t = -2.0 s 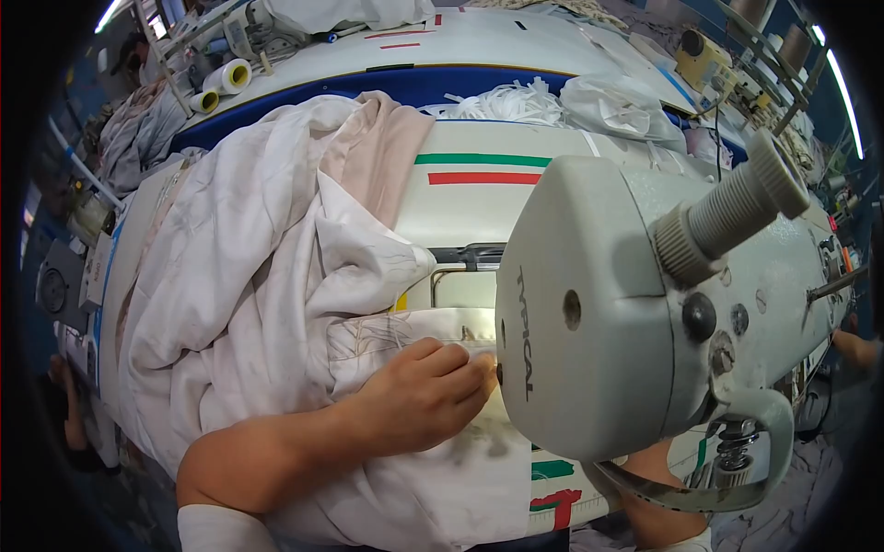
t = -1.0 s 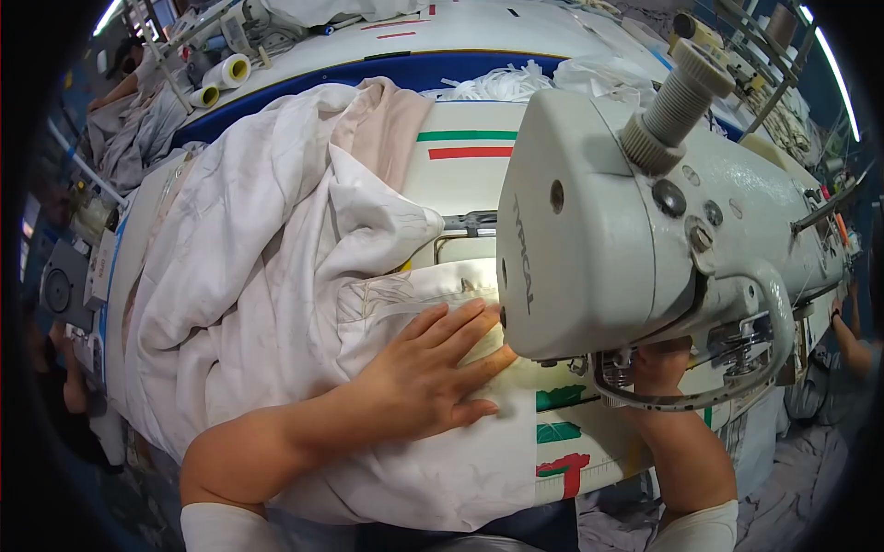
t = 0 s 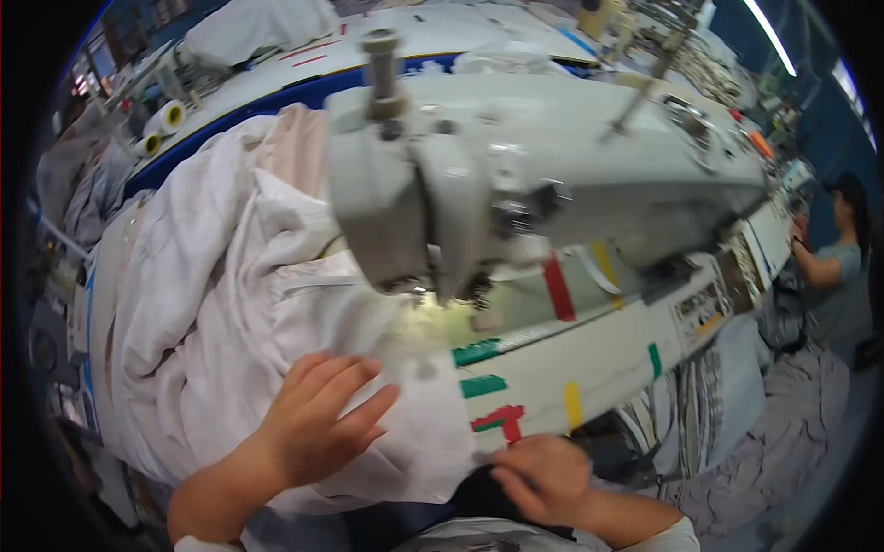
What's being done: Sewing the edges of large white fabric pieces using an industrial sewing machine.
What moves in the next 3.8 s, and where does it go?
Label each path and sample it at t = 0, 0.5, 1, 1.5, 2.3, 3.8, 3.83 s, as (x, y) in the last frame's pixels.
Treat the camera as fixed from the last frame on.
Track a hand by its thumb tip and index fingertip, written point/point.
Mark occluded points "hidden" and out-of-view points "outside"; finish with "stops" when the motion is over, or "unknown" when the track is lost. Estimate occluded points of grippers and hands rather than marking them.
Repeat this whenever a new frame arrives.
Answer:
large white fabric piece with pale pink backing: (262, 317) (281, 346) (287, 361) (263, 404) (181, 491) (305, 295) (312, 291)
left hand: (368, 434)/(382, 397) (424, 540)/(428, 532) (424, 520)/(410, 507) (424, 544)/(394, 550) outside (391, 147)/(383, 143) (391, 144)/(383, 141)
right hand: (497, 469)/(500, 454) (432, 483)/(430, 455) (437, 515)/(419, 497) outside (403, 529)/(385, 523) (422, 443)/(409, 431) (417, 436)/(404, 423)

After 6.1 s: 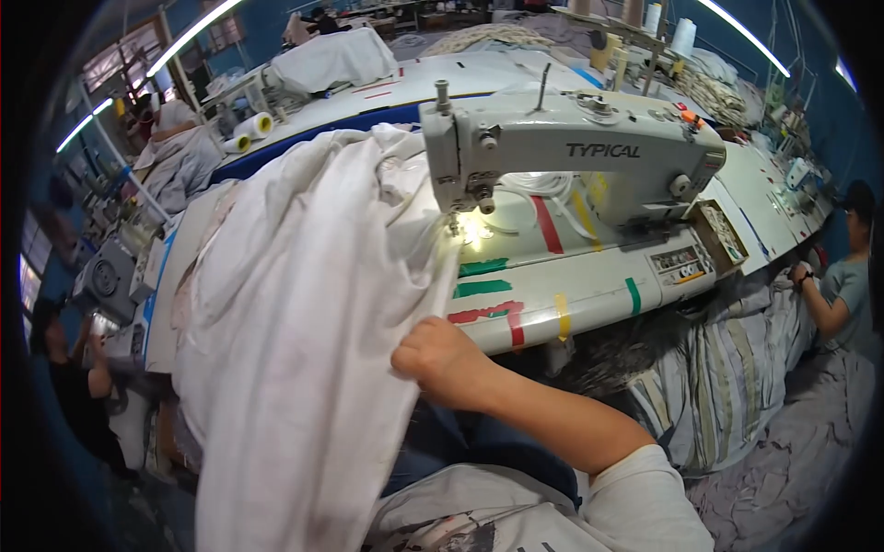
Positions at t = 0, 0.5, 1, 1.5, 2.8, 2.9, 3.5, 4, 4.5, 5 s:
large white fabric piece with pale pink backing: (318, 297) (335, 310) (339, 307) (329, 298) (334, 189) (335, 185) (394, 294) (366, 251) (360, 242) (380, 234)
right hand: (416, 375)/(406, 369) (496, 533)/(477, 519) (477, 510)/(464, 505) (490, 505)/(486, 505) (456, 332)/(454, 333) (453, 327)/(453, 330) (447, 361)/(445, 351) (454, 384)/(453, 375) (455, 381)/(459, 377) (457, 384)/(462, 382)

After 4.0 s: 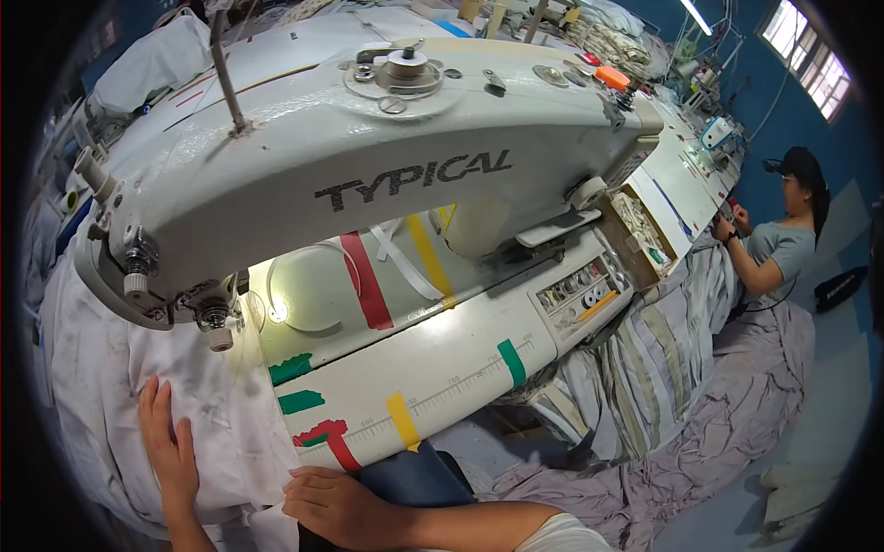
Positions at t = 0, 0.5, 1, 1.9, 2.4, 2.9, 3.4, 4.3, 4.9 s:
large white fabric piece with pale pink backing: (159, 366) (147, 360) (153, 358) (150, 362) (166, 381) (165, 392) (160, 469) hidden (164, 505)
right hand: (303, 517)/(297, 510) (301, 517)/(304, 513) (304, 520)/(309, 517) (304, 530)/(315, 524) (309, 519)/(306, 514) (328, 504)/(310, 499) (329, 499)/(313, 500) outside outside

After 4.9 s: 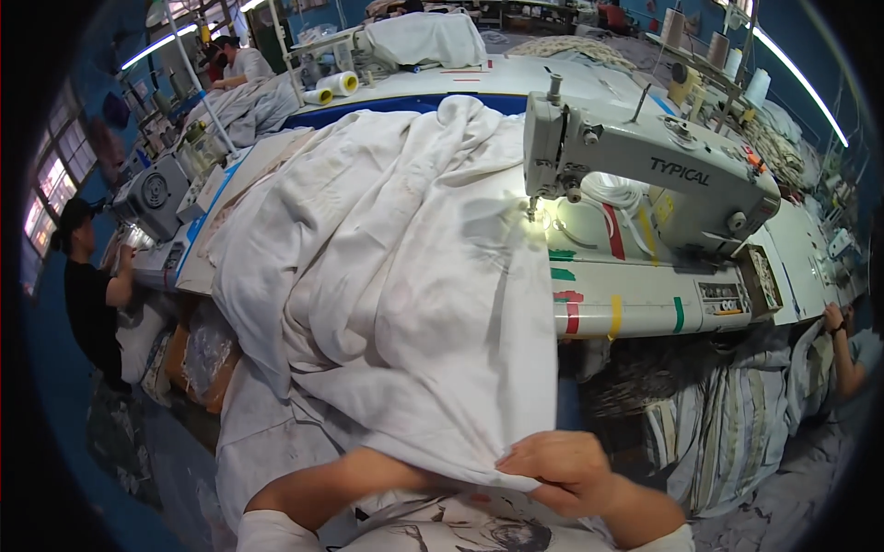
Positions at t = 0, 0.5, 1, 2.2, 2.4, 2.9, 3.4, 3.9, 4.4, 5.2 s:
large white fabric piece with pale pink backing: (401, 283) (403, 263) (400, 223) (421, 225) (387, 251) (362, 271) (358, 271) (353, 258) (403, 263) (412, 275)
left hand: (481, 477)/(480, 466) (476, 331)/(480, 303) (528, 187)/(526, 183) (469, 164)/(475, 138) (412, 348)/(398, 334) (383, 375)/(380, 377) (435, 404)/(403, 384) (361, 416)/(361, 404) (465, 452)/(480, 437) (405, 391)/(398, 346)
right hand: (521, 481)/(508, 471) (508, 475)/(500, 469) (516, 443)/(512, 447) (522, 325)/(505, 303) (513, 330)/(502, 313) (505, 323)/(493, 314) (479, 320)/(470, 316) (448, 331)/(437, 321) (591, 443)/(575, 398) (505, 492)/(500, 483)

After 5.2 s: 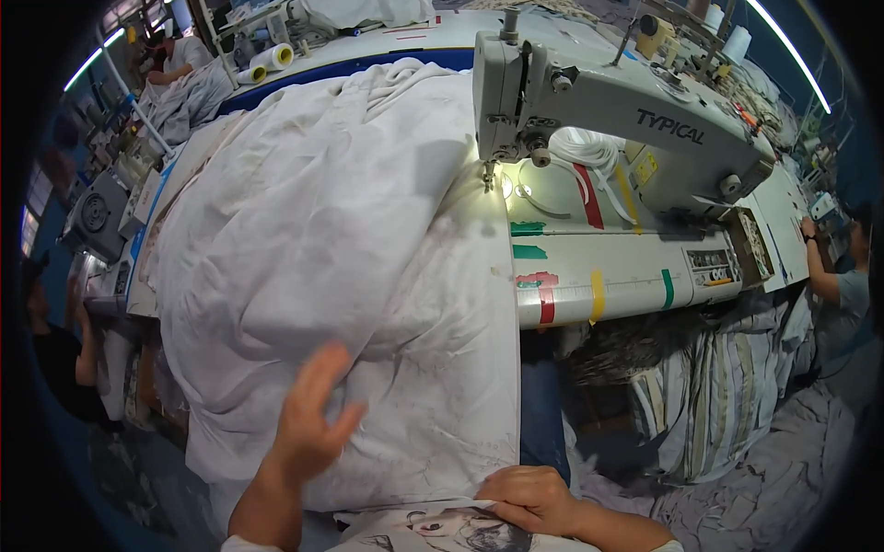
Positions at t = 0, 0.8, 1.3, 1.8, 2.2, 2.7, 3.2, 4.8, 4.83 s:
large white fabric piece with pale pink backing: (352, 269) (371, 196) (373, 165) (385, 169) (385, 177) (327, 266) (240, 295) (281, 277) (277, 275)
left hand: (361, 408)/(345, 358) (352, 154)/(340, 156) (353, 107)/(342, 110) (387, 117)/(378, 120) (413, 98)/(399, 94) (366, 426)/(348, 413) (92, 347)/(126, 345) (292, 459)/(283, 455) (295, 460)/(285, 454)
right hand: (489, 506)/(482, 496) (491, 410)/(487, 408) (493, 331)/(486, 329) (485, 269)/(476, 265) (485, 284)/(475, 267) (469, 382)/(465, 364) (358, 463)/(336, 383) (405, 466)/(393, 450) (406, 464)/(396, 448)

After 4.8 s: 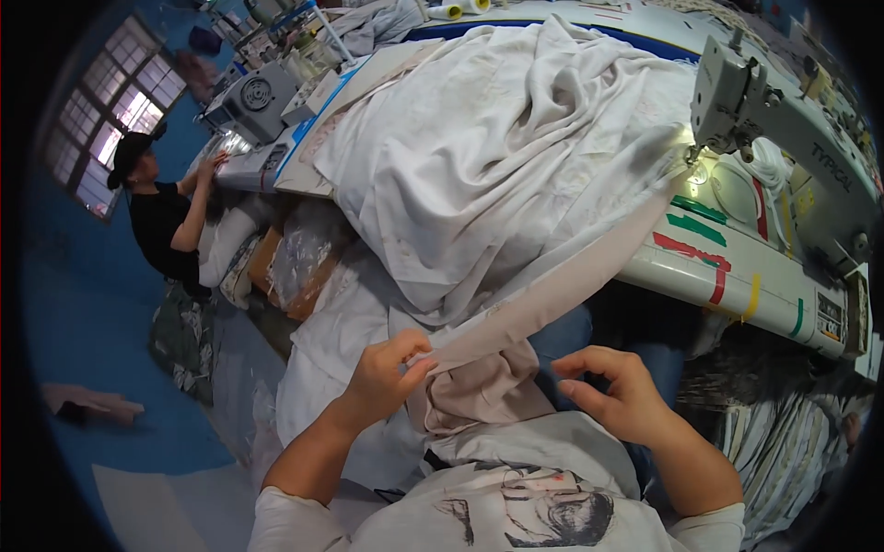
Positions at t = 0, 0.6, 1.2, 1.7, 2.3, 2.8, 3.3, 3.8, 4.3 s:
large white fabric piece with pale pink backing: (490, 179) (491, 189) (496, 161) (582, 206) (548, 192) (575, 165) (584, 141) (597, 127) (592, 129)
left hand: (432, 364)/(425, 355) (430, 367)/(422, 363) (375, 351)/(359, 360) (486, 430)/(500, 415) (500, 353)/(505, 303) (539, 127)/(527, 120) (554, 86)/(540, 88) (590, 113)/(564, 80) (598, 80)/(588, 79)
right hand: (561, 394)/(556, 376) (577, 392)/(572, 377) (489, 320)/(473, 278) (721, 499)/(698, 477) (595, 457)/(585, 448) (619, 413)/(607, 418) (646, 355)/(639, 349) (671, 272)/(663, 270) (670, 232)/(663, 220)

